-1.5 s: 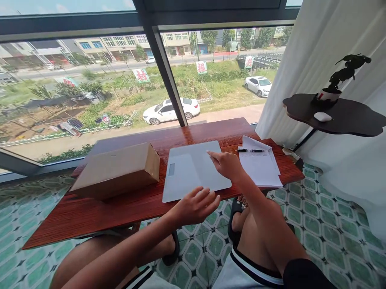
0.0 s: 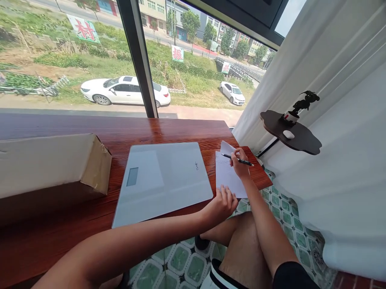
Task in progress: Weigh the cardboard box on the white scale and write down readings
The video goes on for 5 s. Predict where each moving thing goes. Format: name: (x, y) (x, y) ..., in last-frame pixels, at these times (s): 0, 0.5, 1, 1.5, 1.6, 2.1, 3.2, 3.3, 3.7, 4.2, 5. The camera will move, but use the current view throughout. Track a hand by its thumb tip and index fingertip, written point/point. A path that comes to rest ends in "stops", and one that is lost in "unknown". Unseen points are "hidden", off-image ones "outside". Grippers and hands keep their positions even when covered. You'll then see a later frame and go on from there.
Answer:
black pen: (238, 160) (239, 162) (239, 161) (239, 160) (239, 160) (239, 160) (239, 159) (243, 160) (237, 164) (226, 164) (222, 170)
left hand: (231, 203)/(232, 194) (231, 203)/(234, 194) (231, 204)/(234, 194) (231, 205)/(234, 194) (231, 204)/(234, 194) (231, 205)/(235, 194) (232, 204)/(235, 195) (232, 205)/(234, 195) (233, 207)/(239, 198) (231, 207)/(239, 192) (199, 212)/(219, 200)
right hand: (232, 154)/(232, 155) (227, 156)/(229, 163) (227, 156)/(229, 163) (227, 157)/(230, 163) (227, 157)/(230, 163) (227, 157)/(230, 163) (228, 157)/(230, 163) (231, 154)/(231, 161) (230, 153)/(230, 153) (232, 158)/(226, 152) (222, 158)/(223, 155)

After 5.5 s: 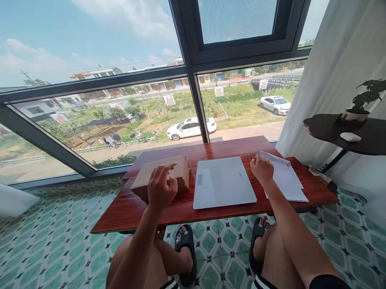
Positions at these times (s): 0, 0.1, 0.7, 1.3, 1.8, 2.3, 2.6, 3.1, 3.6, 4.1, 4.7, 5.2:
brown cardboard box: (162, 177) (162, 177) (162, 177) (162, 177) (167, 176) (169, 175) (168, 176) (169, 170) (186, 166) (202, 165) (217, 160) (225, 165)
left hand: (170, 176)/(177, 165) (157, 176)/(163, 165) (130, 189)/(135, 181) (133, 182)/(125, 175) (140, 183)/(132, 181) (142, 183)/(135, 181) (140, 184)/(133, 181) (143, 182)/(127, 177) (176, 181)/(157, 171) (184, 183)/(176, 173) (193, 174)/(192, 163) (205, 176)/(202, 167)
right hand: (254, 161)/(255, 161) (250, 160)/(252, 162) (240, 159)/(240, 163) (188, 173)/(195, 160) (174, 187)/(177, 173) (180, 188)/(179, 176) (181, 189)/(180, 178) (185, 185)/(184, 175) (204, 182)/(204, 175) (221, 181)/(221, 169) (236, 175)/(236, 164) (244, 171)/(245, 167)

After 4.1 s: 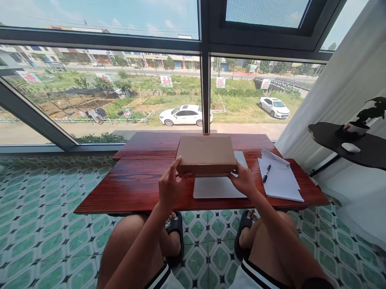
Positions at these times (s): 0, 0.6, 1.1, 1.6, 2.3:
brown cardboard box: (206, 155) (224, 152) (232, 158) (230, 159) (229, 161)
left hand: (188, 171)/(180, 159) (199, 163)/(198, 151) (211, 166)/(207, 157) (210, 168)/(206, 159) (207, 171)/(208, 162)
right hand: (226, 173)/(226, 161) (241, 169)/(242, 158) (249, 166)/(250, 163) (247, 167)/(247, 159) (247, 170)/(246, 166)

